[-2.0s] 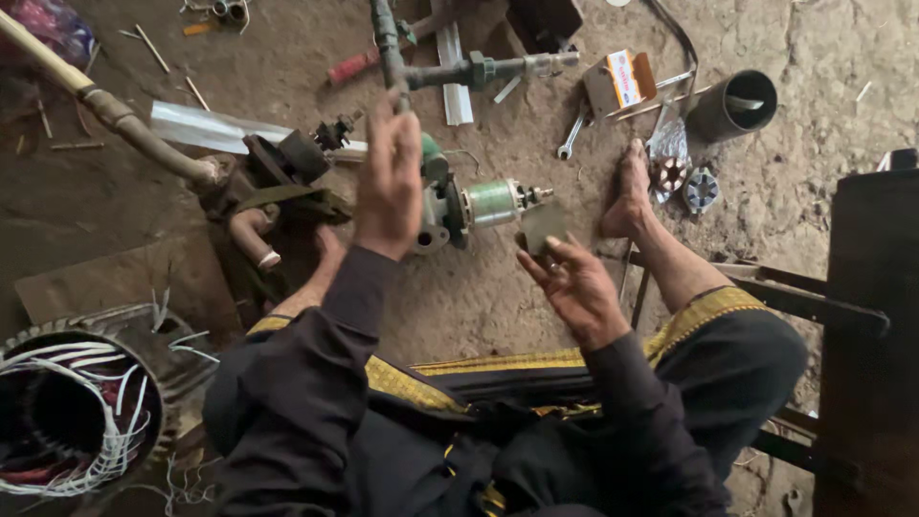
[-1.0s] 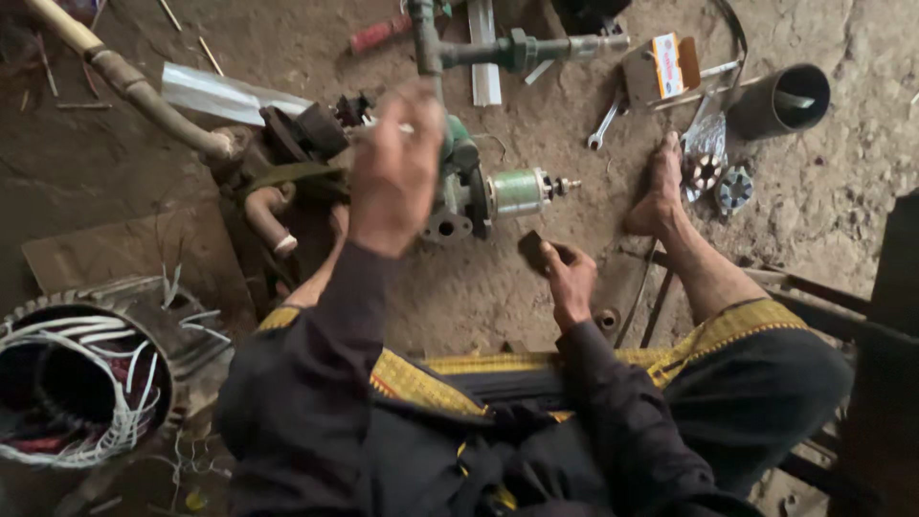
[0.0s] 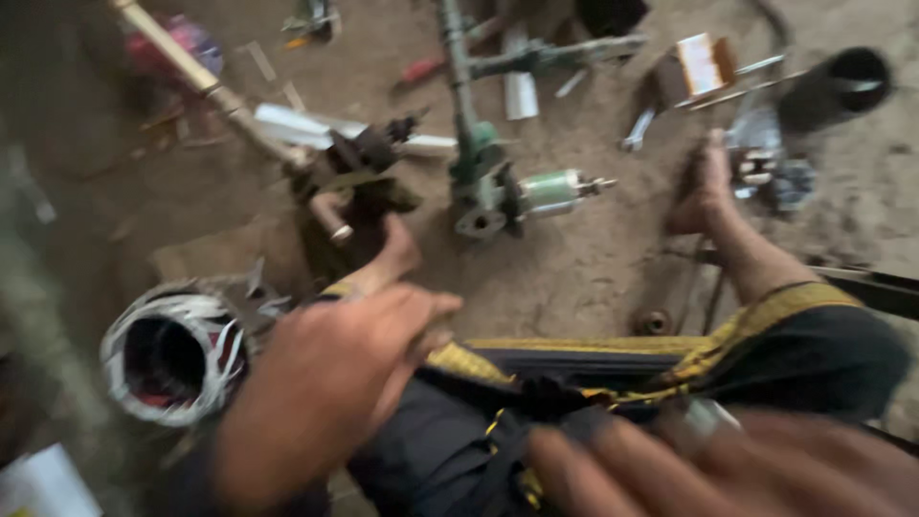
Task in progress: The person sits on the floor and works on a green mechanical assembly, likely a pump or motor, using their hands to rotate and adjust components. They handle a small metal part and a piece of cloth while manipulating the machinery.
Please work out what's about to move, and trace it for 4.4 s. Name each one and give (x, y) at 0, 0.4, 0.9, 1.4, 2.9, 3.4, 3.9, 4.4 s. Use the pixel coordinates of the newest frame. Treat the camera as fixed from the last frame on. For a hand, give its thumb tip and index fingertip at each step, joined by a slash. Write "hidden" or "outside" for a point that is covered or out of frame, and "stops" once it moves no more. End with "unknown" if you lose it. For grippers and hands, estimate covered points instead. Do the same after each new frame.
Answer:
small grey sandpaper piece: hidden hidden hidden (595, 314) (535, 231) (494, 195) (491, 218) (487, 246)
green cylindrical pump rotor with shaft: (551, 192) (551, 192) (551, 192) (551, 192) (551, 192) (467, 143) (493, 179) (493, 179)
left hand: (423, 362)/(436, 323) (404, 318)/(404, 309) (404, 294)/(396, 286) (503, 437)/(512, 418) (437, 166)/(425, 159) (474, 262)/(473, 262) (478, 271)/(476, 268) (466, 234)/(462, 233)
right hand: (689, 126)/(638, 135) (621, 127)/(576, 138) (612, 119)/(577, 129) (622, 253)/(583, 199) (536, 228)/(540, 223) (500, 210)/(484, 183) (522, 203)/(523, 186) (496, 228)/(492, 233)

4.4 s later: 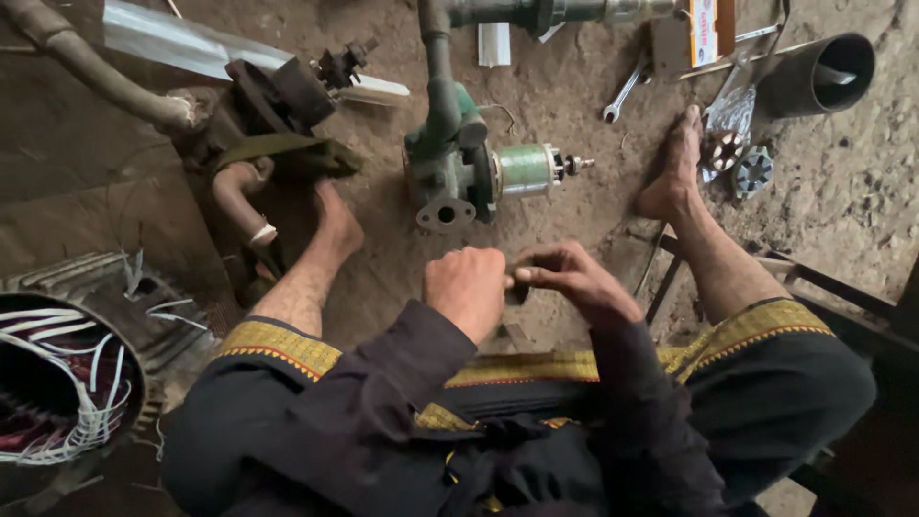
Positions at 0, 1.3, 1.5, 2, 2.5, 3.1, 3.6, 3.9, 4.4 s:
small grey sandpaper piece: (517, 286) (514, 263) (518, 239) (528, 187) hidden hidden hidden hidden hidden
left hand: (495, 273)/(488, 267) (486, 272)/(485, 273) (488, 292)/(489, 293) (499, 295)/(497, 288) (504, 298)/(500, 289) (510, 302)/(506, 296) (517, 315)/(513, 305) (525, 318)/(520, 307) (526, 314)/(519, 306)
right hand: (531, 263)/(520, 259) (529, 245)/(521, 236) (558, 190)/(557, 168) (505, 222)/(522, 175) (511, 220)/(511, 174) (507, 221)/(508, 174) (647, 122)/(609, 123) (692, 108)/(639, 112) (688, 104)/(638, 113)

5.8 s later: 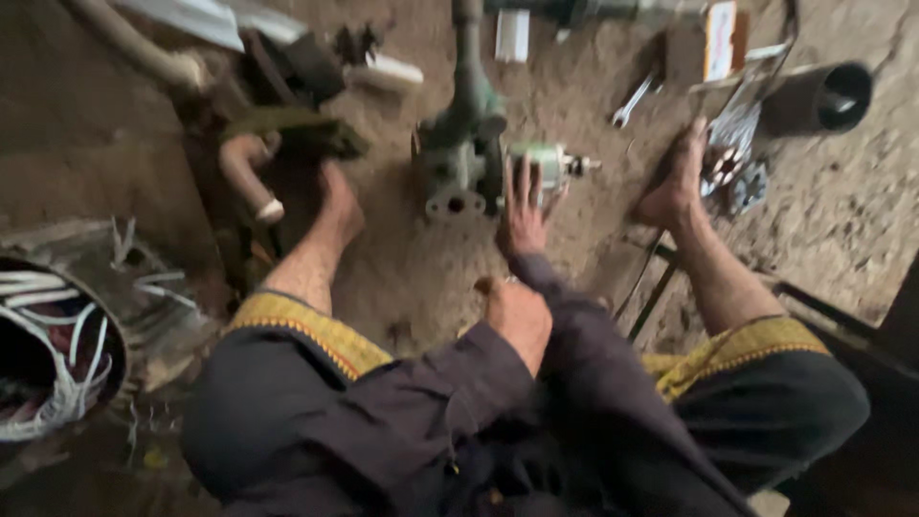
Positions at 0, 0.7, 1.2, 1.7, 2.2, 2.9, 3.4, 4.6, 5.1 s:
left hand: (534, 322)/(529, 314) (537, 322)/(529, 312) (539, 323)/(532, 313) (535, 321)/(527, 307) (537, 327)/(530, 312) (536, 326)/(530, 312) (544, 338)/(534, 316) (531, 341)/(520, 326) (534, 342)/(522, 328)
right hand: (697, 124)/(642, 123) (698, 112)/(643, 112) (689, 123)/(632, 125) (693, 114)/(635, 115) (689, 117)/(635, 119) (669, 131)/(620, 129) (528, 207)/(541, 151) (523, 218)/(519, 156) (519, 215)/(530, 158)

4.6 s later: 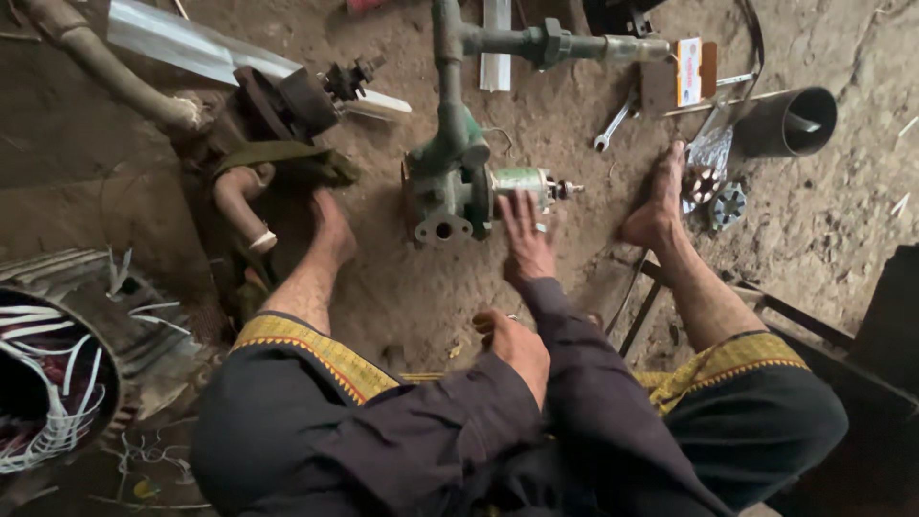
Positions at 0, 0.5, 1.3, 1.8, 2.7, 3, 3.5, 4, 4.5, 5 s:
green cylindrical pump rotor with shaft: (518, 191) (521, 190) (507, 206) (477, 212) (517, 205) (514, 205) (523, 202) stops
left hand: (526, 364)/(514, 349) (529, 365)/(516, 351) (520, 368)/(509, 361) (486, 367)/(479, 365) (520, 379)/(509, 363) (524, 377)/(512, 363) (526, 377)/(513, 360) (522, 378)/(514, 364) (518, 374)/(510, 360) (509, 359)/(504, 347)
right hand: (514, 241)/(507, 182) (510, 238)/(518, 184) (502, 239)/(490, 197) (484, 259)/(484, 204) (505, 262)/(513, 202) (503, 258)/(511, 196) (494, 258)/(500, 202) (503, 244)/(502, 192) stops

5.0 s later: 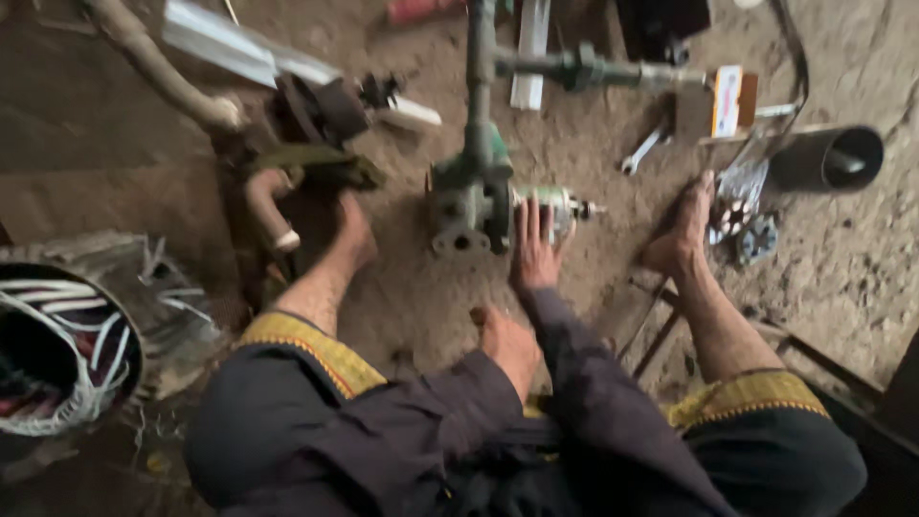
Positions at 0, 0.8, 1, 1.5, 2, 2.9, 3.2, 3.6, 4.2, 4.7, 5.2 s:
small grey sandpaper piece: hidden hidden hidden hidden hidden (529, 218) (550, 226) (544, 221) (548, 225) (538, 212) (548, 204)
left hand: (517, 356)/(513, 345) (513, 354)/(506, 343) (514, 345)/(507, 338) (507, 340)/(502, 337) (506, 342)/(501, 338) (506, 341)/(501, 339) (508, 345)/(503, 342) (512, 351)/(507, 349) (543, 359)/(536, 356) (533, 344)/(529, 338) (525, 342)/(520, 333)
right hand: (523, 247)/(524, 199) (519, 251)/(523, 202) (520, 251)/(518, 202) (535, 258)/(543, 193) (527, 266)/(539, 198) (503, 261)/(520, 203) (513, 270)/(541, 214) (515, 266)/(541, 205) (526, 263)/(547, 205) (540, 241)/(579, 218) (544, 202)/(558, 190)

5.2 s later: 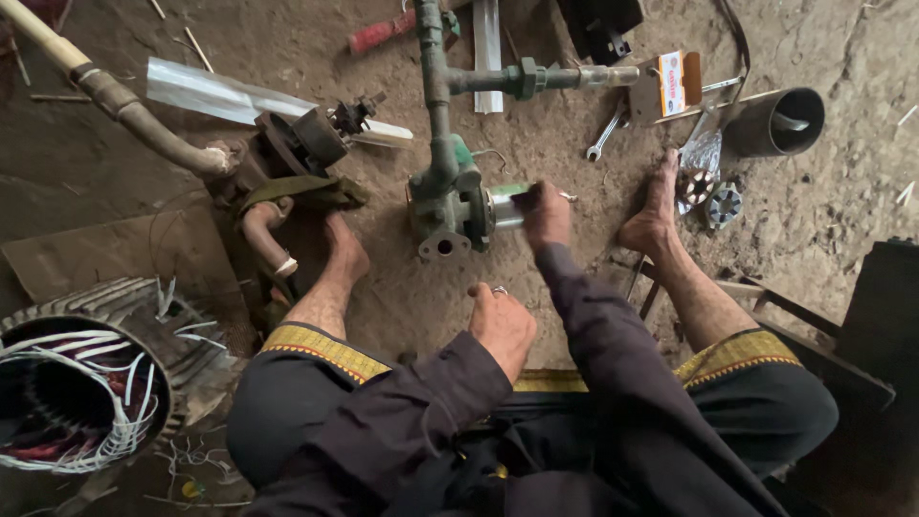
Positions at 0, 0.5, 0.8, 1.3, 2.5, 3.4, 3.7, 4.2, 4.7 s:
right hand: (523, 197)/(535, 184) (500, 254)/(520, 201) (497, 251)/(520, 190) (497, 251)/(513, 188) (495, 255)/(512, 191) (498, 252)/(512, 188) stops

